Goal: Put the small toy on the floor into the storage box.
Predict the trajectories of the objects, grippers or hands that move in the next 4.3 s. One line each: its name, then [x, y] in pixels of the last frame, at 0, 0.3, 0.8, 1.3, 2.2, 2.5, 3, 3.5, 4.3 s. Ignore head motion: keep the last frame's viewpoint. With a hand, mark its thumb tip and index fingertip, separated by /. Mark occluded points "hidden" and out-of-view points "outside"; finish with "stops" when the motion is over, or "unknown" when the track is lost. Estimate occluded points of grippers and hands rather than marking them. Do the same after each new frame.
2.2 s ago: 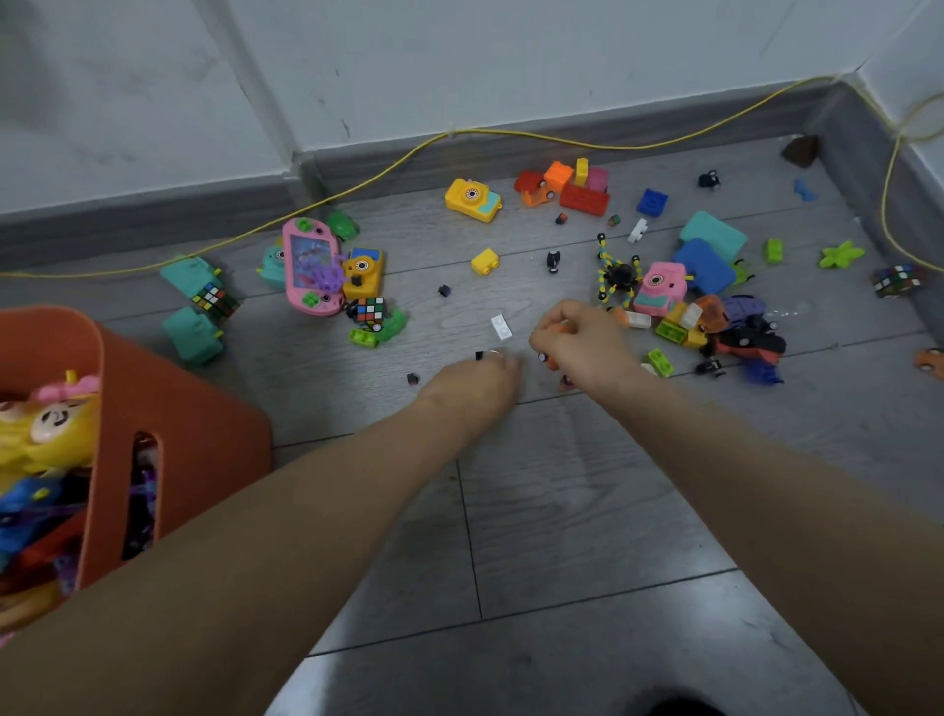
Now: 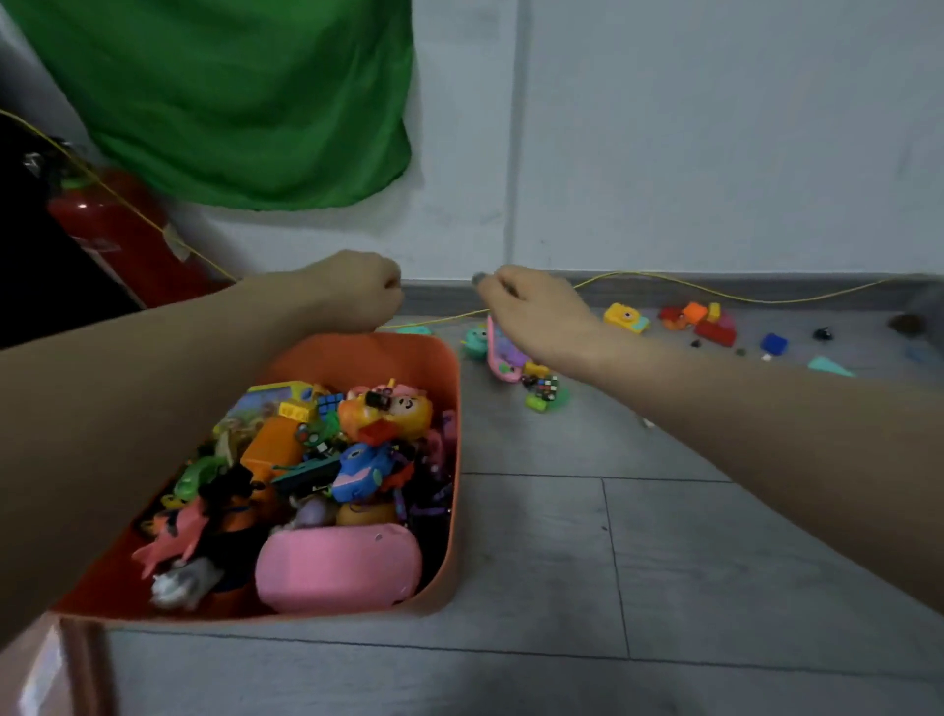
black and red toy car: [890, 468] [890, 468] [890, 468] [890, 468] [890, 468] [909, 481] [917, 483] [895, 472] [906, 497]
dark blue toy: [898, 502] [898, 502] [898, 502] [898, 502] [898, 502] [912, 503] outside outside outside
small black wheeled chassis: [851, 487] [851, 487] [851, 487] [851, 487] [851, 487] [866, 490] [892, 495] [919, 501] hidden
left hand: [388, 289]/[381, 303] [684, 358]/[665, 358] [765, 463]/[743, 411] [792, 494]/[763, 434] [824, 469]/[804, 453] [859, 493]/[851, 463] [915, 508]/[861, 470] [885, 497]/[846, 464] [877, 504]/[861, 478]
right hand: [479, 274]/[503, 316] [727, 370]/[731, 379] [841, 472]/[883, 421] [878, 428]/[904, 407] [919, 475]/[942, 479] [905, 506]/[899, 479] [927, 527]/outside [919, 500]/[917, 481] outside

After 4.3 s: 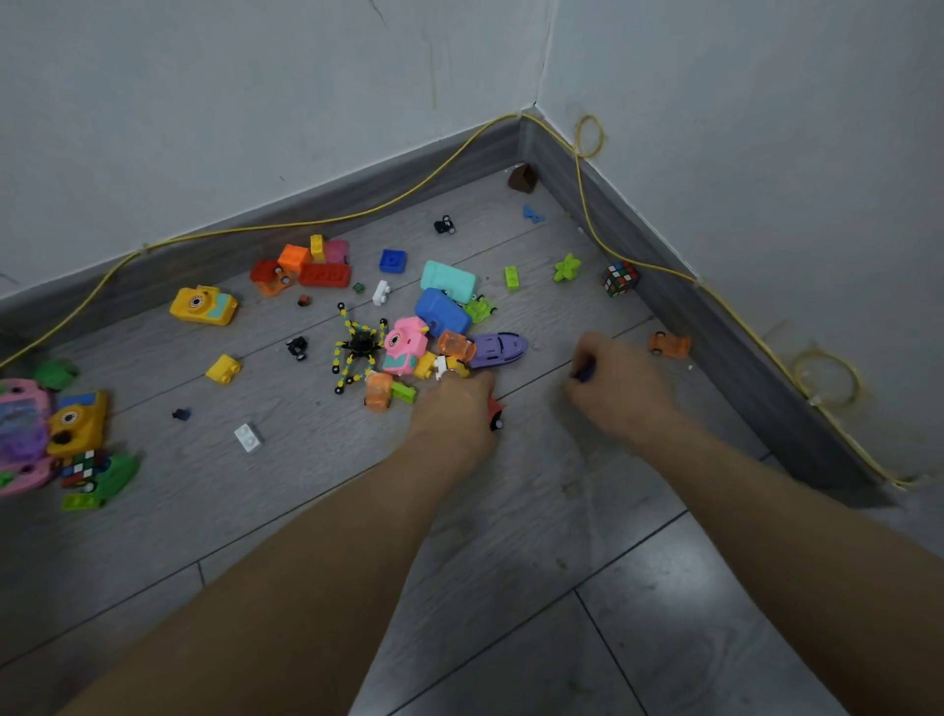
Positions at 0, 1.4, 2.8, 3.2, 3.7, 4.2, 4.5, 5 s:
black and red toy car: [494, 416] outside hidden hidden hidden hidden hidden hidden
dark blue toy: [584, 369] outside hidden hidden hidden hidden hidden hidden
orange toy car: [670, 345] outside hidden hidden hidden hidden hidden hidden
purple toy boat: [497, 348] [497, 348] [497, 348] [497, 348] [468, 372] [477, 379] [460, 395] [464, 394]
left hand: [497, 419]/[481, 395] outside [179, 480]/[185, 407] [273, 448]/[248, 405] [312, 417]/[297, 400] [362, 389]/[351, 372] [386, 403]/[384, 353] [393, 420]/[377, 361]
right hand: [571, 379]/[575, 370] outside [346, 434]/[363, 381] [457, 413]/[473, 329] [450, 391]/[472, 352] [460, 395]/[472, 366] [455, 401]/[463, 386] [451, 399]/[456, 400]

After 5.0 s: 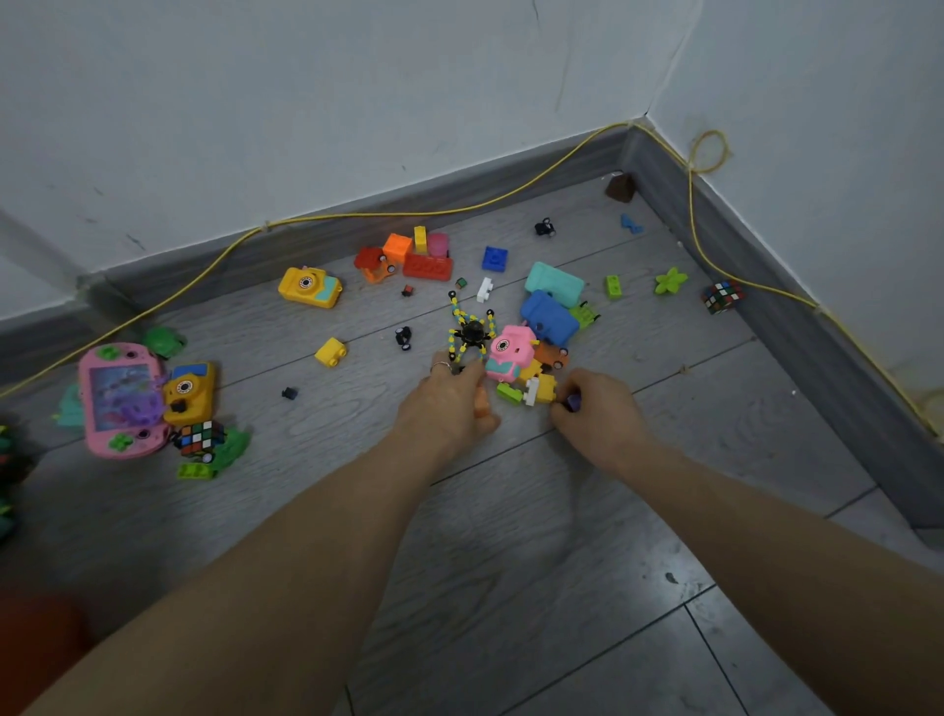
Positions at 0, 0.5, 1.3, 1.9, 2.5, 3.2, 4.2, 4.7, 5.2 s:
purple toy boat: [572, 399] [578, 432] hidden hidden hidden hidden outside outside hidden
pale orange toy car: [482, 400] [455, 368] hidden hidden hidden hidden hidden hidden hidden
black and yellow spider toy: [472, 334] [472, 334] [460, 329] [488, 312] [499, 313] [498, 337] hidden hidden hidden
pink toy camera: [510, 351] [510, 351] [510, 351] [517, 334] [523, 331] [509, 358] hidden hidden hidden
yellow and white blocks: [540, 388] [540, 388] [557, 375] [500, 399] [579, 333] [557, 372] hidden hidden hidden
left hand: [498, 419]/[480, 358] [465, 372]/[449, 363] [450, 344]/[445, 363] [496, 328]/[479, 346] [534, 343]/[487, 329] [498, 373]/[478, 343] unknown
right hand: [557, 403]/[562, 404] [539, 374]/[559, 383] [541, 373]/[552, 368] [485, 410]/[495, 376] [562, 340]/[580, 337] [541, 387]/[554, 370] unknown

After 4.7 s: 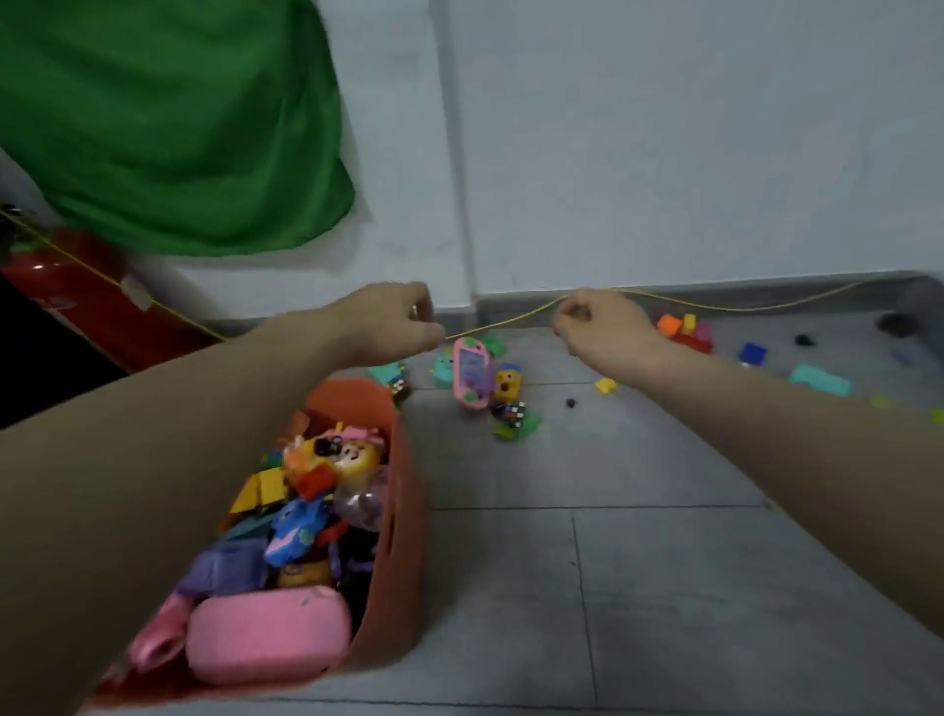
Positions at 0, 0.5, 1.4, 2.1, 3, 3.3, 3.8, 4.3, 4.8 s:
long lime green brick: [870, 416] [870, 416] outside hidden hidden hidden hidden hidden hidden
blue toy camera: [810, 408] [810, 408] [810, 408] [822, 429] hidden hidden hidden hidden hidden
teal toy camera: [820, 381] [820, 381] [820, 381] [820, 381] [820, 381] [846, 377] [837, 380] [794, 392] [750, 405]
translucent green toy car: [847, 422] [847, 422] [847, 422] [847, 422] [849, 417] [843, 369] [840, 366] [862, 367] [799, 366]
small puzzle cube: outside outside outside hidden hidden hidden hidden hidden [843, 439]
lime green star toy: outside outside outside outside outside outside [921, 398] [880, 412] [839, 426]
short lime green brick: [880, 406] [880, 406] [880, 406] [880, 406] [880, 406] [880, 406] [889, 402] [885, 406] [843, 428]
left hand: [436, 331]/[425, 325] [652, 442]/[654, 409] [774, 460]/[768, 399] [827, 455]/[841, 414] [863, 416]/[838, 399] [857, 375]/[840, 359] [851, 373]/[829, 358] [863, 365]/[846, 350] [807, 370]/[789, 357]
right hand: [554, 319]/[553, 328] [765, 534]/[764, 502] [941, 469]/outside outside outside [910, 393]/[918, 365] [893, 389]/[916, 400] [871, 403]/[882, 398] [835, 434]/[849, 422]

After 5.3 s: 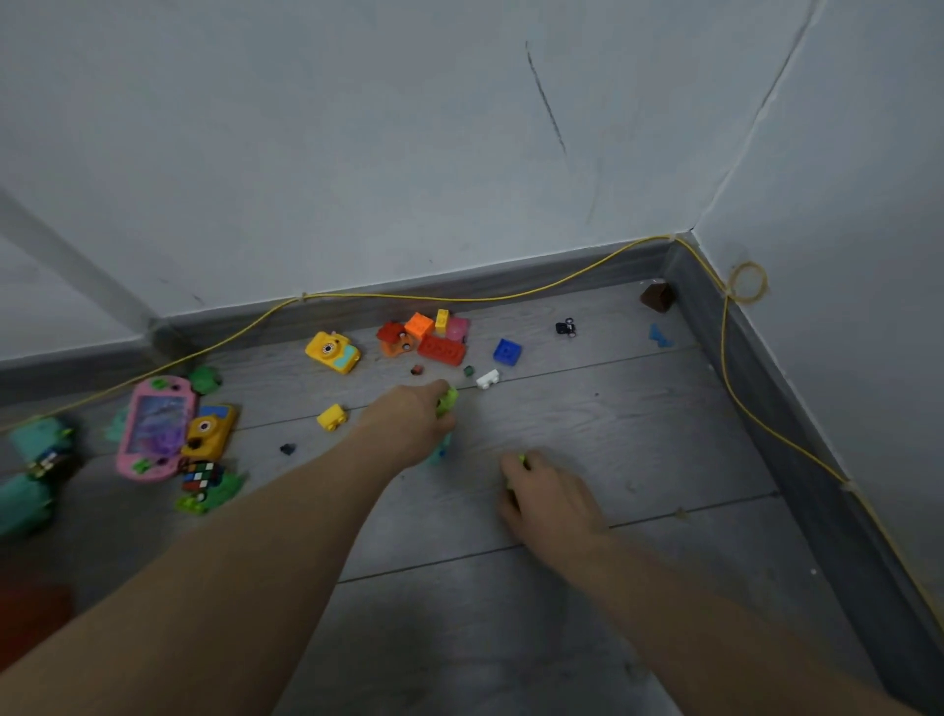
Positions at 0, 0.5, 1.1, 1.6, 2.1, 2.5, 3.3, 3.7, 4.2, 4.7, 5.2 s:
teal toy camera: [440, 446] [395, 465] [443, 532] [288, 410] outside outside hidden hidden hidden hidden hidden
translucent green toy car: [447, 399] [401, 413] [451, 478] [283, 344] outside hidden hidden hidden hidden hidden hidden
small puzzle cube: [558, 473] [540, 493] [584, 512] [381, 319] outside outside hidden hidden hidden hidden hidden
lime green star toy: hidden hidden [585, 491] [392, 301] outside outside hidden hidden hidden hidden hidden
short lime green brick: [527, 462] [534, 484] hidden hidden outside hidden hidden hidden hidden hidden hidden
brown block: [658, 297] [658, 297] [658, 297] [658, 297] [658, 297] [658, 297] [658, 297] [647, 299] [626, 318] [605, 338] [581, 360]
small light blue figure: [659, 337] [659, 337] [659, 337] [659, 337] [659, 337] [659, 337] [659, 337] hidden hidden hidden [569, 354]
left hand: [452, 409]/[444, 386] [402, 424]/[395, 403] [451, 492]/[449, 463] [289, 364]/[287, 358] outside outside [424, 424]/[419, 362] [520, 369]/[516, 323] [558, 322]/[550, 306] [555, 334]/[545, 323] [442, 336]/[450, 341]
right hand: [504, 486]/[505, 465] [527, 497]/[538, 491] [565, 509]/[577, 488] [341, 325]/[356, 315] outside outside [534, 383]/[554, 338] [633, 312]/[654, 278] [650, 335]/[663, 329] [654, 351]/[664, 342] [565, 343]/[570, 338]

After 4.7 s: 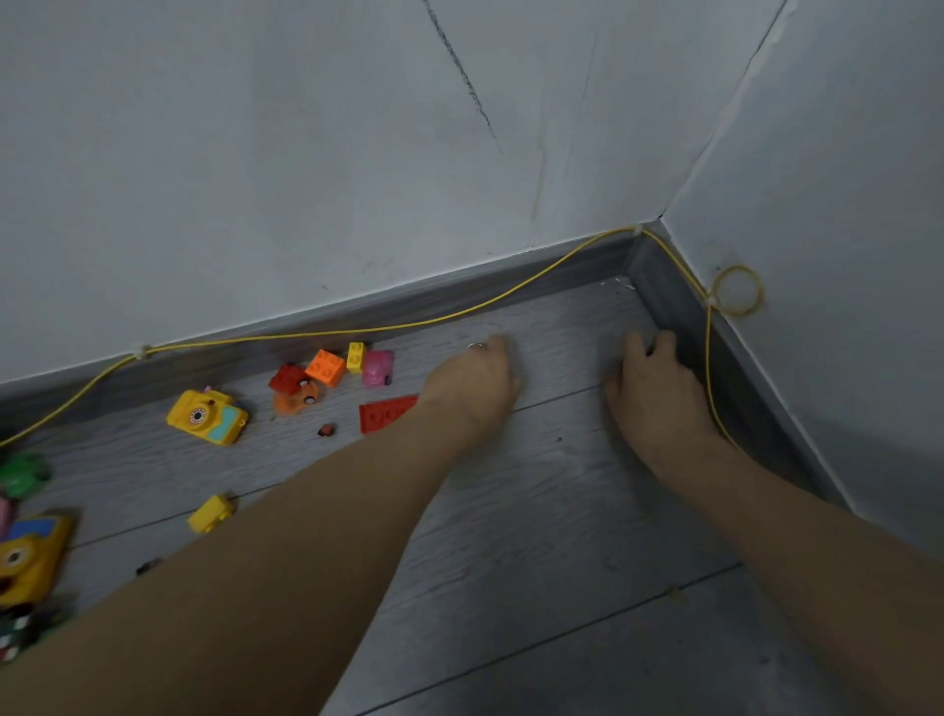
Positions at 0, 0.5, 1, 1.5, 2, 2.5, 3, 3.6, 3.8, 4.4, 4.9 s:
brown block: [563, 365] [535, 402] [442, 418] [434, 427] [426, 436] [417, 406] hidden hidden hidden [412, 403] [239, 436]
small light blue figure: hidden [520, 395] [453, 436] [446, 433] [439, 430] [432, 427] hidden hidden hidden hidden hidden
small white toy piece: [420, 434] [420, 434] [420, 434] [417, 436] [420, 430] [404, 391] [405, 356] [413, 359] [416, 360] [424, 363] [407, 383]
long red brick: [386, 413] [386, 413] [386, 413] [386, 413] [388, 418] [382, 370] [391, 351] [362, 374] [360, 378] [405, 371] [384, 393]
small translucent pink toy: [378, 368] [378, 368] [378, 368] [378, 368] [378, 368] [378, 368] [372, 365] [354, 374] [350, 378] [391, 363] [371, 380]
square orange brick: [325, 368] [325, 368] [325, 368] [325, 368] [325, 368] [325, 368] [325, 368] [311, 375] [307, 367] [307, 360] [126, 399]
square red brick: [288, 378] [288, 378] [288, 378] [288, 378] [288, 378] [287, 379] [305, 377] [317, 379] [321, 379] [334, 381] [335, 397]
left hand: [502, 366]/[490, 348] [352, 389]/[363, 397] [339, 489]/[305, 439] [296, 434]/[287, 401] [344, 432]/[327, 427] [273, 397]/[291, 400] [329, 404]/[283, 362] [315, 393]/[299, 370] [312, 384]/[285, 369] [341, 393]/[325, 346] [275, 420]/[279, 394]
right hand: [625, 374]/[636, 363] [516, 380]/[522, 377] [412, 382]/[421, 398] [388, 446]/[409, 423] [398, 437]/[418, 433] [386, 380]/[387, 383] [376, 357]/[381, 335] [335, 389]/[340, 351] [335, 397]/[341, 362] [371, 381]/[378, 358] [349, 402]/[354, 376]

